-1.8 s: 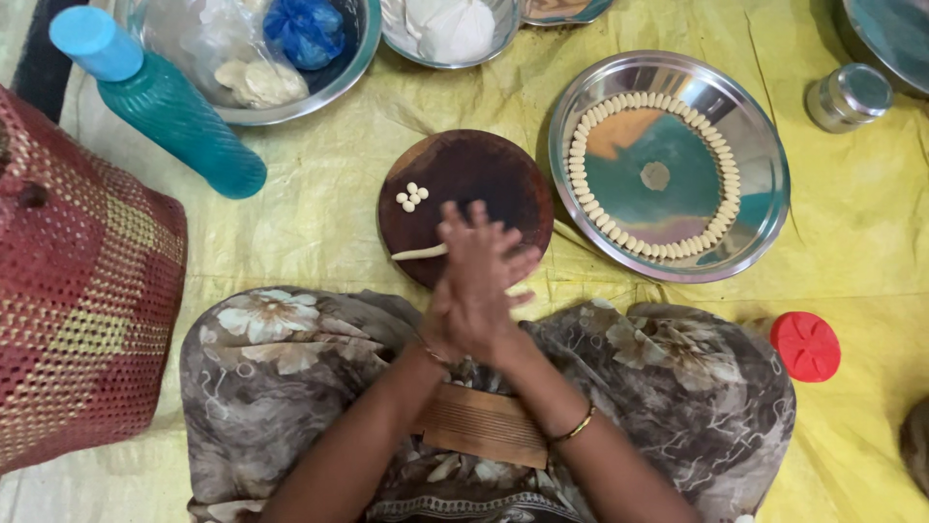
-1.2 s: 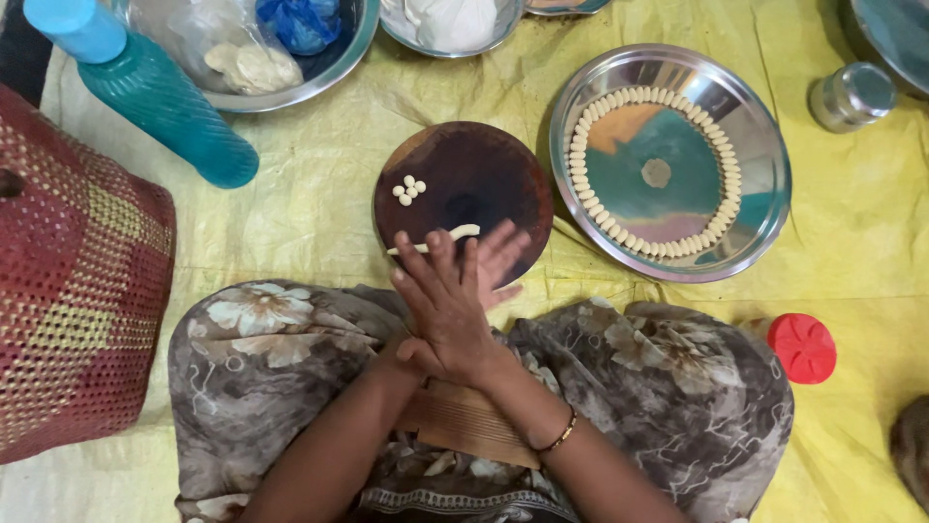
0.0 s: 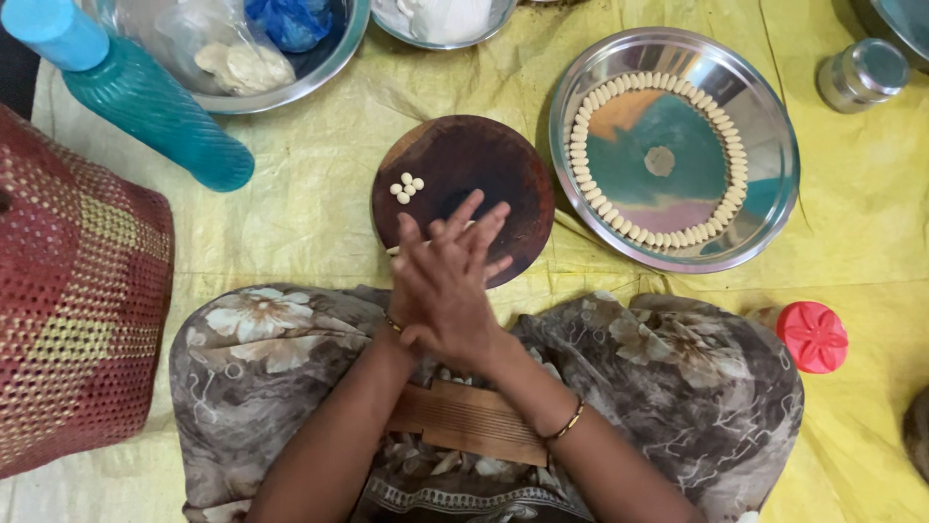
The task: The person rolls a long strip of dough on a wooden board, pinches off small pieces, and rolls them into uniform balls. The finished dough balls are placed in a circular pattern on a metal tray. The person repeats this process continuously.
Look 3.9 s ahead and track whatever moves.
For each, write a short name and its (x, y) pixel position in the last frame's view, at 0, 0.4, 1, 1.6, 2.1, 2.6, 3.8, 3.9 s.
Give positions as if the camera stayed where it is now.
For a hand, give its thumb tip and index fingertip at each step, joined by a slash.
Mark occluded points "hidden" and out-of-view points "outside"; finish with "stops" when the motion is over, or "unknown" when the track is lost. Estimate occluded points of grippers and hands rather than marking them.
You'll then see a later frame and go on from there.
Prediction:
long dough strip: (424, 244) (424, 244) (424, 244) (424, 244) (424, 244) (433, 239) (447, 242) (447, 242)
small dough ball: hidden hidden (481, 252) (389, 199) (394, 203) (383, 205) stops
left hand: (399, 222)/(481, 195) (435, 251)/(489, 209) (481, 251)/(495, 239) (396, 201)/(391, 191) (388, 197)/(379, 181) (478, 241)/(469, 211) (476, 239)/(477, 246) (476, 238)/(477, 245)
right hand: (396, 330)/(397, 246) (447, 239)/(483, 206) (563, 196)/(555, 180) (498, 225)/(500, 216) (501, 225)/(502, 217) (502, 229)/(502, 218) (480, 245)/(482, 237) (483, 246)/(486, 236)

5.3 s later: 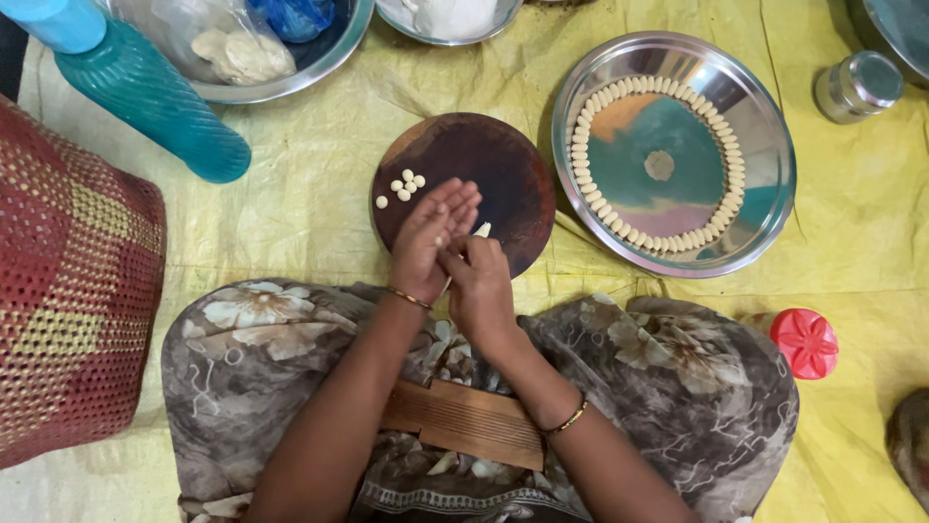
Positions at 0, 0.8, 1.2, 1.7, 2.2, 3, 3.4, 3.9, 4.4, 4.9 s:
long dough strip: (482, 232) (482, 232) (482, 232) (482, 232) (482, 232) (482, 232) (482, 232) (460, 256) stops
small dough ball: hidden hidden hidden hidden (490, 247) (471, 248) (456, 217) (422, 203) (412, 210) (423, 221)
left hand: (446, 204)/(460, 185) (441, 224)/(505, 207) (409, 214)/(484, 192) (413, 226)/(486, 201) (486, 246)/(501, 235) (467, 248)/(471, 247) (453, 222)/(457, 219) (415, 191)/(427, 214) (414, 214)/(407, 205) (382, 194)/(373, 177)
right hand: (455, 266)/(441, 251) (456, 259)/(475, 199) (426, 293)/(418, 231) (409, 295)/(413, 235) (535, 210)/(534, 192) (478, 252)/(482, 244) (519, 217)/(519, 213) (494, 235)/(492, 232) (486, 235)/(492, 228) (494, 230)/(489, 230)

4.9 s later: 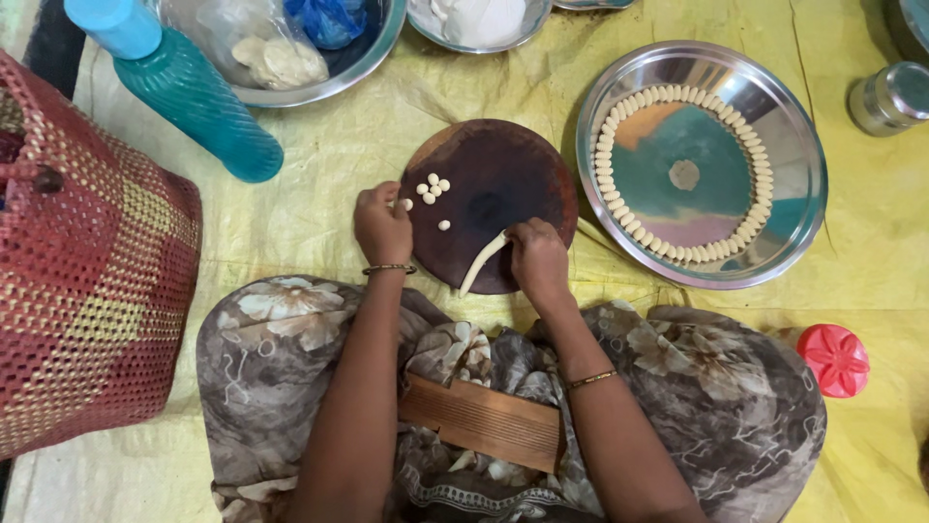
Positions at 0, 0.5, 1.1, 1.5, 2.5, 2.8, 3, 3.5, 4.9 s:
small dough ball: (405, 205) (419, 202) hidden hidden hidden (423, 203) (423, 203) (430, 214) (422, 209)
left hand: (404, 197)/(397, 181) (427, 200)/(416, 185) (433, 203)/(429, 187) (446, 194)/(438, 186) (449, 202)/(451, 199) (424, 188)/(421, 181) (426, 185)/(424, 185) (445, 213)/(425, 202) (423, 186)/(409, 193)
right hand: (514, 236)/(509, 235) (514, 234)/(514, 231) (513, 234)/(513, 232) (512, 231)/(512, 228) (524, 223)/(527, 218) (514, 237)/(517, 232) (514, 238)/(515, 235) (512, 237)/(512, 233) (508, 232)/(509, 229)

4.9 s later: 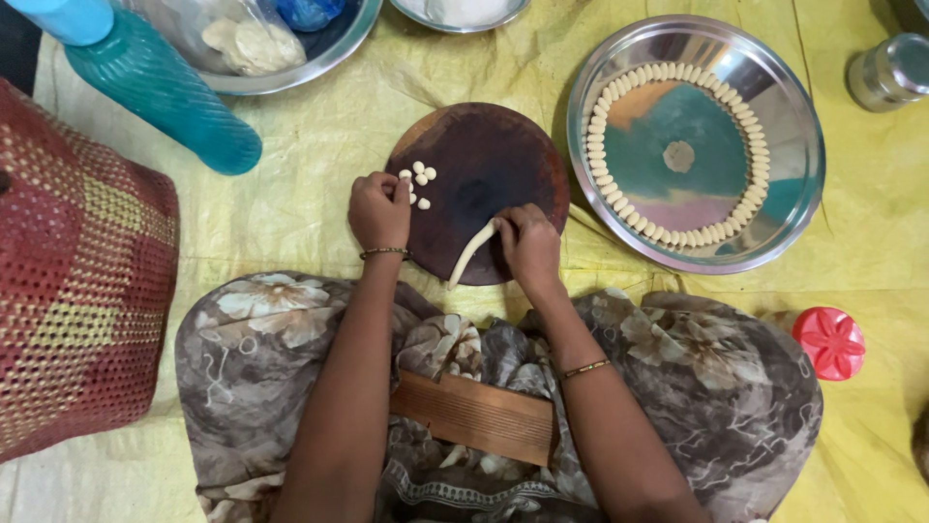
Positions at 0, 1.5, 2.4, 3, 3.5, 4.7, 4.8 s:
small dough ball: (405, 174) (408, 174) (412, 182) (406, 179) (474, 215) hidden hidden
left hand: (411, 173)/(397, 181) (432, 186)/(435, 185) (424, 177)/(411, 172) (407, 169)/(402, 162) (471, 211)/(478, 208) (392, 161)/(393, 151) (393, 158)/(398, 156)
right hand: (500, 219)/(501, 216) (519, 208)/(525, 205) (499, 230)/(505, 226) (496, 227)/(505, 225) (479, 225)/(480, 205) (506, 222)/(510, 218) (508, 221)/(511, 216)

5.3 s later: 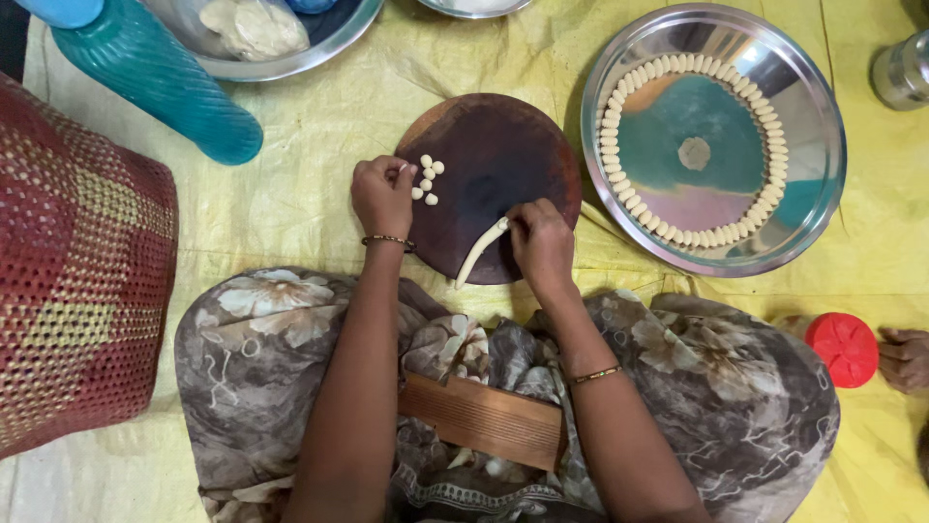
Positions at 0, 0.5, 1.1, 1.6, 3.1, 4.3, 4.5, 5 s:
small dough ball: (425, 160) (425, 160) (416, 147) (472, 194) hidden hidden hidden hidden
left hand: (410, 162)/(401, 158) (398, 159)/(401, 147) (419, 139)/(416, 137) (476, 193)/(483, 189) (417, 142)/(415, 161) (450, 168)/(442, 153) (482, 190)/(484, 178) (483, 219)/(485, 221)
right hand: (513, 221)/(511, 215) (506, 221)/(505, 215) (517, 207)/(523, 192) (491, 214)/(496, 196) (514, 219)/(512, 218) (520, 210)/(519, 191) (494, 214)/(502, 193) (491, 225)/(496, 221)

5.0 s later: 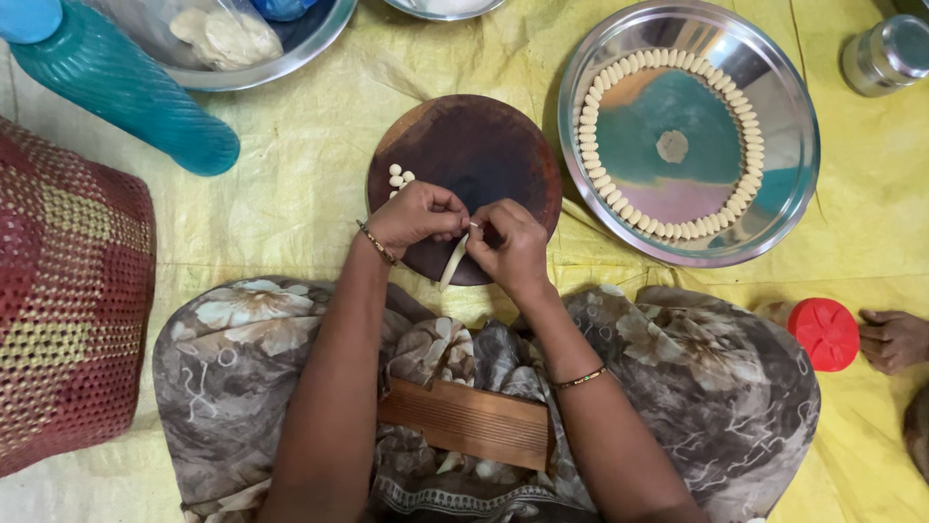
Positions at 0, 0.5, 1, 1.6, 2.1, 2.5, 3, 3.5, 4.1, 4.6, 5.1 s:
long dough strip: (457, 254) (462, 249) (461, 250) (459, 251) (460, 250) (461, 248) (479, 229) (465, 198) (469, 199) (467, 250) (482, 235)
left hand: (468, 220)/(470, 222) (403, 155)/(393, 159) (402, 154)/(392, 147) (408, 177)/(409, 166) (401, 163)/(400, 157) (398, 156)/(398, 148) (479, 219)/(469, 206) (457, 182)/(455, 180) (454, 185)/(450, 178) (493, 221)/(494, 229) (501, 215)/(503, 218)
right hand: (477, 226)/(482, 222) (490, 228)/(490, 223) (492, 218)/(493, 214) (487, 222)/(487, 217) (488, 222)/(489, 216) (498, 212)/(499, 207) (501, 209)/(501, 201) (514, 199)/(502, 193) (502, 205)/(501, 195) (492, 224)/(487, 216) (520, 198)/(519, 197)

